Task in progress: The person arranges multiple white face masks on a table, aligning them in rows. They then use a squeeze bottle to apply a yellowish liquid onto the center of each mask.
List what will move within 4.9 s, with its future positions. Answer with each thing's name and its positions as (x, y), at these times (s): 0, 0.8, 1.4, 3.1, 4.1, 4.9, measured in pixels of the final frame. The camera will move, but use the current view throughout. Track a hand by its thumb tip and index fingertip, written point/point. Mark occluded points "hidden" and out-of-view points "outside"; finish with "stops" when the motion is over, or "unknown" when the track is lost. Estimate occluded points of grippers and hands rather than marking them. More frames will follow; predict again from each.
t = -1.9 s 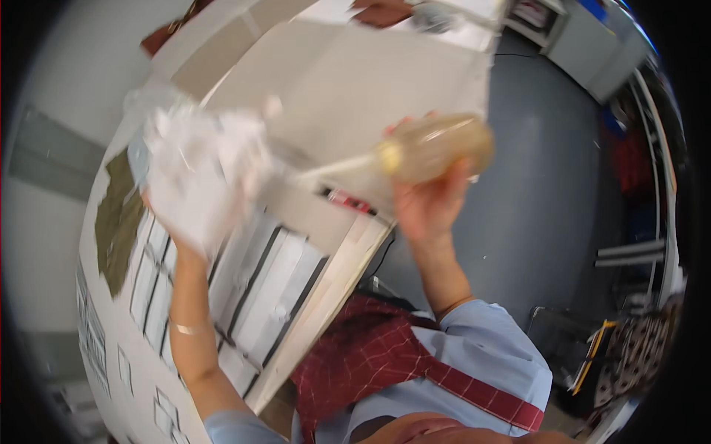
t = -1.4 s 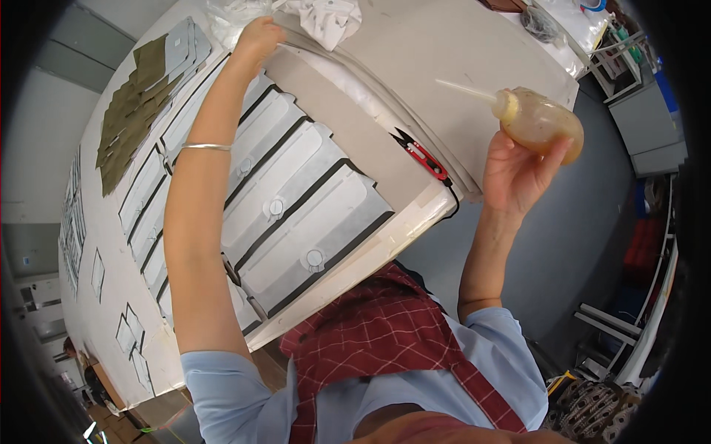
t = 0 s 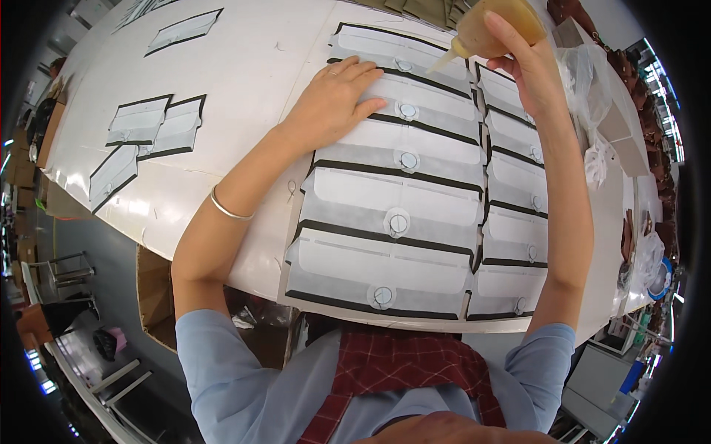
squeeze bottle of yellowish glue: (495, 27) (474, 17) (468, 22) (527, 43) (468, 55) (496, 92)
left hand: (380, 102)/(375, 71) (380, 102)/(379, 73) (380, 102)/(379, 73) (378, 103)/(378, 73) (380, 103)/(379, 72) (376, 159)/(370, 138)
right hand: (487, 16)/(486, 13) (462, 7)/(465, 5) (454, 10)/(458, 8) (535, 28)/(523, 15) (460, 39)/(460, 32) (504, 82)/(488, 72)

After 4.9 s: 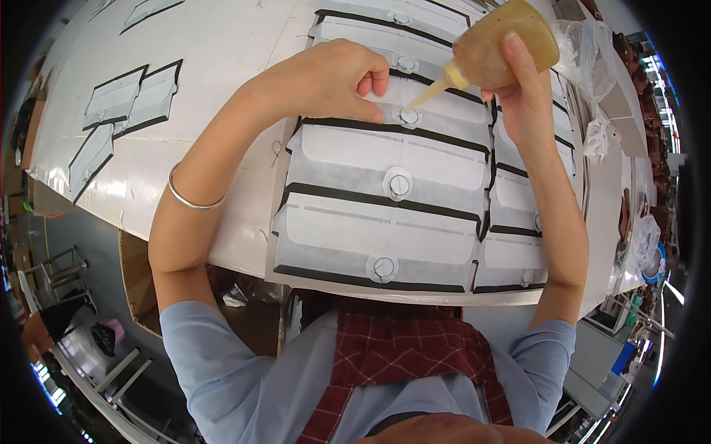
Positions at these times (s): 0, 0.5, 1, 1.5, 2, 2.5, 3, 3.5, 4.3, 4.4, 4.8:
squeeze bottle of yellowish glue: (502, 48) (490, 54) (580, 86) (505, 114) (501, 116) (508, 124) (538, 182) (493, 209) (532, 253) (601, 262) (604, 252)
left hand: (370, 116)/(363, 94) (370, 117)/(362, 93) (364, 149)/(368, 92) (352, 158)/(373, 90) (352, 157)/(376, 90) (355, 158)/(378, 89) (348, 226)/(348, 201) (342, 257)/(349, 234) (339, 258)/(346, 230) (338, 258)/(344, 229) (397, 297)/(420, 250)
right hand: (512, 38)/(492, 28) (498, 52)/(484, 32) (602, 90)/(568, 50) (523, 106)/(495, 88) (509, 119)/(488, 93) (517, 132)/(496, 93) (570, 183)/(522, 141) (498, 220)/(480, 181) (550, 306)/(542, 183) (617, 312)/(616, 204) (619, 264)/(613, 223)

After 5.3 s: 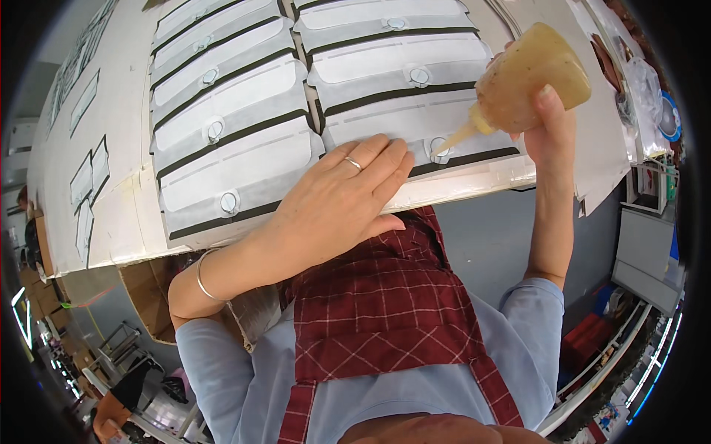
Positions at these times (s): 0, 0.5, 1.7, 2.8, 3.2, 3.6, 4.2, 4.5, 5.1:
squeeze bottle of yellowish glue: (529, 82) (533, 98) (512, 19) outside outside outside outside outside outside
left hand: (396, 229)/(409, 158) (397, 229)/(407, 158) (395, 174)/(395, 101) (372, 99)/(368, 48) (374, 99)/(368, 48) (375, 100)/(366, 49) (366, 47)/(355, 7) (365, 37)/(351, 3) (368, 40)/(350, 3)
right hand: (542, 85)/(511, 53) (538, 131)/(516, 54) (498, 33)/(486, 4) outside outside outside outside outside outside

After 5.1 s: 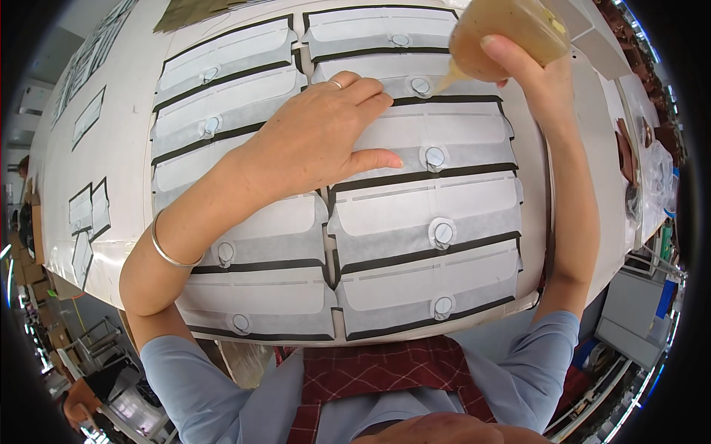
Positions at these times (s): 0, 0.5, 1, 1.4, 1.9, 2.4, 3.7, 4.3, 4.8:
squeeze bottle of yellowish glue: (505, 36) outside outside outside outside hidden outside outside outside
left hand: (393, 164)/(381, 101) (386, 96)/(369, 53) (383, 106)/(365, 57) (384, 111)/(366, 57) (383, 112)/(366, 57) (248, 96)/(254, 60) (293, 106)/(282, 59) (292, 109)/(282, 58) (294, 160)/(287, 98)
right hand: (488, 35)/(491, 12) outside outside outside outside unknown

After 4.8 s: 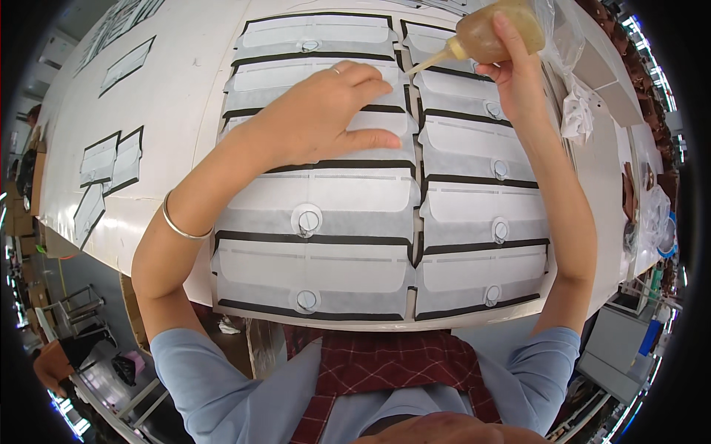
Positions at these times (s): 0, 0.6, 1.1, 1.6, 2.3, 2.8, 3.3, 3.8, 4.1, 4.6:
squeeze bottle of yellowish glue: (498, 32) (484, 42) (550, 69) (500, 76) (519, 99) (518, 142) (512, 164) (545, 218) (527, 222) (515, 247)
left hand: (388, 147)/(384, 91) (385, 171)/(384, 108) (380, 166)/(380, 109) (386, 222)/(389, 156) (386, 223)/(391, 157) (377, 299)/(393, 228) unknown
right hand: (501, 23)/(488, 18) (485, 30)/(472, 26) (574, 58)/(523, 41) (504, 65)/(485, 59) (543, 86)/(507, 77) (530, 136)/(507, 118) (524, 158)/(499, 140) (576, 233)/(542, 183) (533, 239)/(526, 188) (522, 262)/(512, 212)

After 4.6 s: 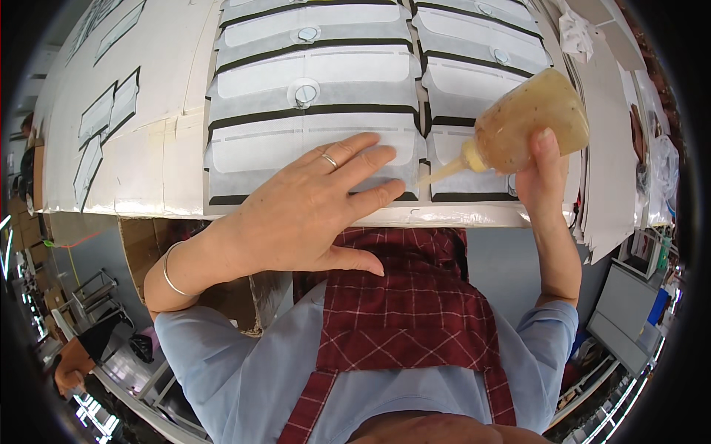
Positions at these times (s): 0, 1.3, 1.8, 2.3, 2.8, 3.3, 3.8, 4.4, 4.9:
squeeze bottle of yellowish glue: (530, 123) (537, 122) (549, 47) (531, 54) (542, 65) outside outside outside outside
left hand: (373, 274)/(395, 187) (388, 123)/(436, 127) (381, 33)/(427, 38) (392, 50)/(429, 59) (388, 49)/(429, 59) outside/(420, 4) (374, 2)/(417, 7) outside outside
right hand: (541, 130)/(519, 93) (554, 121)/(525, 99) (569, 44)/(538, 27) (539, 45)/(516, 36) (574, 53)/(526, 42) outside outside outside outside

